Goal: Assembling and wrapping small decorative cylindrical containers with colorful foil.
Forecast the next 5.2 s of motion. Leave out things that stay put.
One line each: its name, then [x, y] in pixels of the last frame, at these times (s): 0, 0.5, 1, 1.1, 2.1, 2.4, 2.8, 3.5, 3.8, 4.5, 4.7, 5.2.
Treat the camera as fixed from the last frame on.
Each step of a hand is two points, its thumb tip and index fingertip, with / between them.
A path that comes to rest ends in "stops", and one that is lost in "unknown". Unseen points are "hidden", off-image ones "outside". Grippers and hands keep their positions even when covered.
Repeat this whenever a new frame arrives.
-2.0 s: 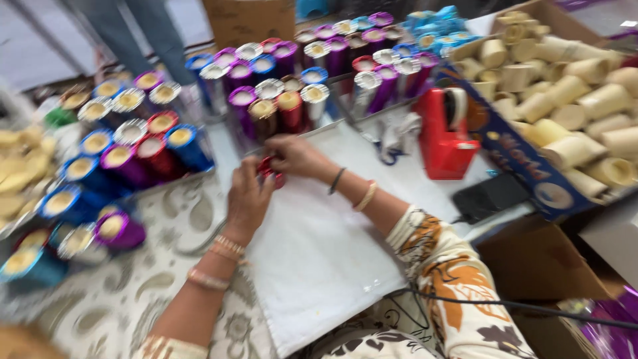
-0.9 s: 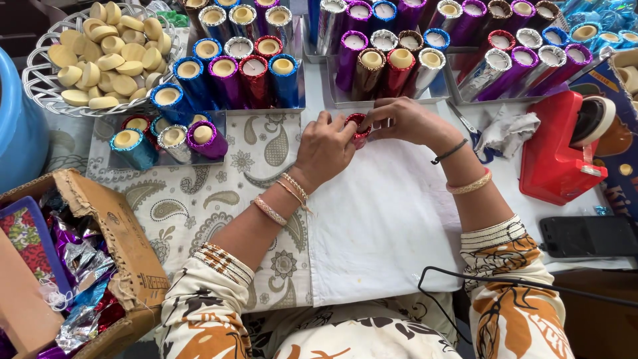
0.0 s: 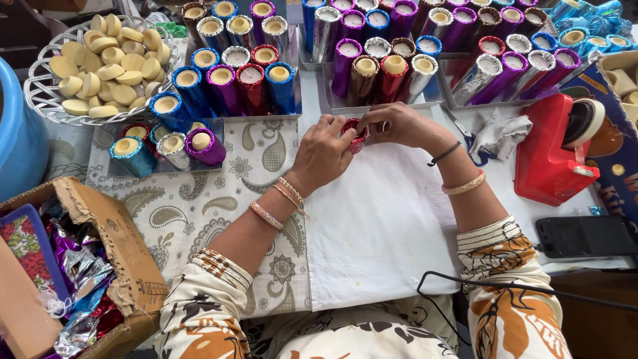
right hand: [366, 144]/[357, 131] [356, 127]/[354, 117] [356, 125]/[357, 118] [355, 123]/[356, 120] [357, 125]/[357, 119] [361, 121]/[368, 115] [364, 148]/[362, 130] [364, 147]/[363, 130] [364, 145]/[360, 124] stops

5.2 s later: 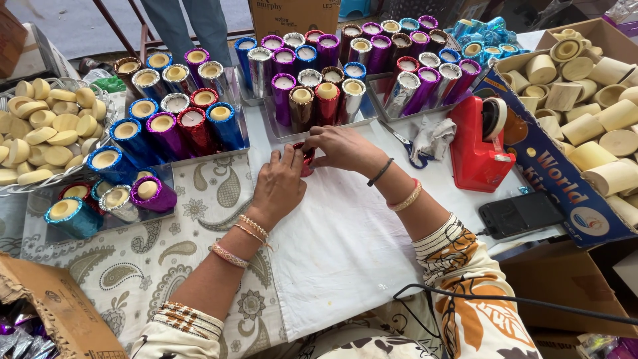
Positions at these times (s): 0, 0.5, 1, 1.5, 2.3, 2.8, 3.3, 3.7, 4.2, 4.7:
left hand: [296, 179]/[296, 150] [296, 178]/[296, 150] [299, 172]/[300, 148] [303, 177]/[301, 156] [305, 166]/[304, 162] [299, 168]/[298, 153] [305, 177]/[301, 154] [305, 175]/[302, 151] [307, 173]/[304, 155] [306, 173]/[294, 141]
right hand: [311, 168]/[305, 151] [310, 166]/[305, 148] [320, 162]/[310, 146] [316, 168]/[311, 159] [318, 166]/[312, 158] [316, 166]/[312, 159] [315, 169]/[312, 159] [318, 167]/[312, 153] [316, 167]/[314, 152] [323, 163]/[313, 139]

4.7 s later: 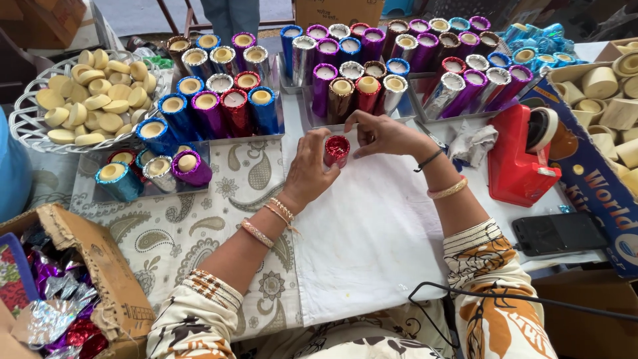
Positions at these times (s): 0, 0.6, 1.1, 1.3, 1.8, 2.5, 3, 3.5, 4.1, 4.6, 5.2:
left hand: [336, 165]/[329, 132] [335, 165]/[332, 135] [336, 161]/[336, 146] [334, 161]/[336, 145] [333, 160]/[334, 143] [344, 167]/[338, 164] [337, 160]/[335, 155] [338, 162]/[341, 155] [333, 160]/[338, 154] [330, 161]/[336, 153] [333, 158]/[332, 154]
right hand: [355, 157]/[347, 132] [344, 166]/[342, 143] [345, 167]/[345, 148] [350, 165]/[339, 140] [340, 161]/[339, 155] [342, 156]/[343, 151] [340, 153]/[342, 151] [338, 152]/[341, 144] [340, 149]/[341, 143] [347, 160]/[344, 151] [347, 160]/[340, 151]

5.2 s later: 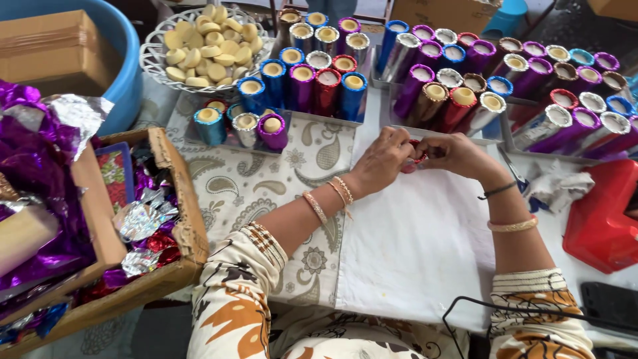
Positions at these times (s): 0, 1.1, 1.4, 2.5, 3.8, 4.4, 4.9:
small red foil-wrapped container: [413, 158] [410, 157] [429, 163] stops
round wooden lid: hidden hidden hidden [205, 23] outside [411, 126] [424, 126]
white wiping rag: [558, 188] [558, 188] [558, 188] [558, 188] [558, 188] [558, 192] [525, 140]
left hand: [408, 160]/[408, 156] [398, 111]/[393, 106] outside [206, 22]/[207, 14] outside [415, 121]/[428, 121] [426, 130]/[437, 114]
right hand: [420, 166]/[416, 155] [421, 164]/[418, 152] [445, 132]/[441, 140] [438, 139]/[440, 156] [421, 144]/[422, 158] [547, 178]/[578, 174] [542, 127]/[546, 116]

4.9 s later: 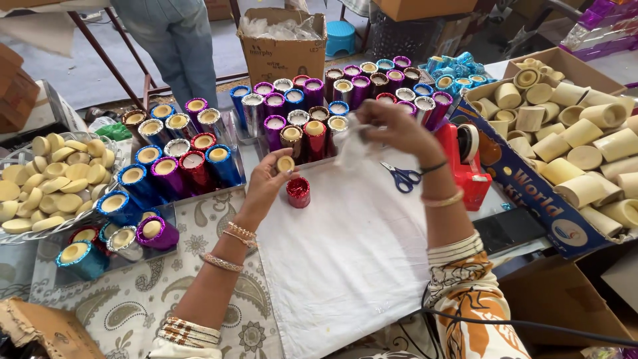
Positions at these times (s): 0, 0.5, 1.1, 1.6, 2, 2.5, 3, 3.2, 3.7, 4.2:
white wiping rag: [353, 148] [302, 178] [300, 183] [298, 185] [300, 179] [302, 181] [331, 158] [313, 158] [292, 171] [298, 167]
left hand: [289, 167]/[291, 151] [292, 171]/[286, 155] [292, 173]/[287, 158] [296, 174]/[290, 156] [288, 166]/[286, 153] [298, 172]/[291, 155] [291, 177]/[290, 158] [291, 176]/[291, 156] [282, 161]/[278, 153] [293, 165]/[286, 156]
right hand: [360, 132]/[360, 123] [296, 171]/[296, 161] [292, 164]/[301, 161] [294, 162]/[299, 161] [299, 172]/[290, 162] [300, 174]/[294, 159] [334, 145]/[329, 140] [324, 143]/[322, 137] [294, 171]/[287, 155] [300, 161]/[292, 155]

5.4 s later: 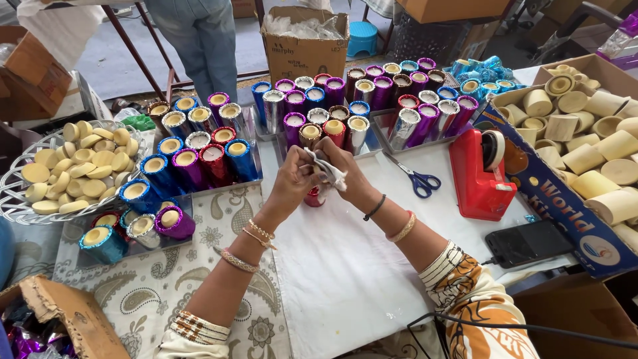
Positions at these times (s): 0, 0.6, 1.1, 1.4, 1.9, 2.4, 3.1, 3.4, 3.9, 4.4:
round wooden lid: [315, 168] [310, 179] [317, 188] stops
white wiping rag: [330, 175] [368, 186] [366, 186] [368, 188] [365, 187] [366, 187] [360, 201] [366, 197] [363, 188] [367, 184]
left hand: [325, 173]/[312, 162] [314, 183]/[306, 174] [318, 195]/[312, 188] [317, 189]/[314, 186] [316, 190]/[315, 189] [315, 189]/[317, 184] [348, 189]/[341, 182] [336, 179]/[330, 175] [323, 183]/[317, 164] [326, 205]/[327, 169]
right hand: [312, 171]/[316, 153] [352, 169]/[355, 160] [344, 165]/[355, 164] [348, 169]/[354, 162] [345, 163]/[354, 162] [344, 160]/[353, 160] [328, 161]/[328, 166] [339, 151]/[331, 159] [349, 156]/[351, 151] [351, 159]/[358, 164]

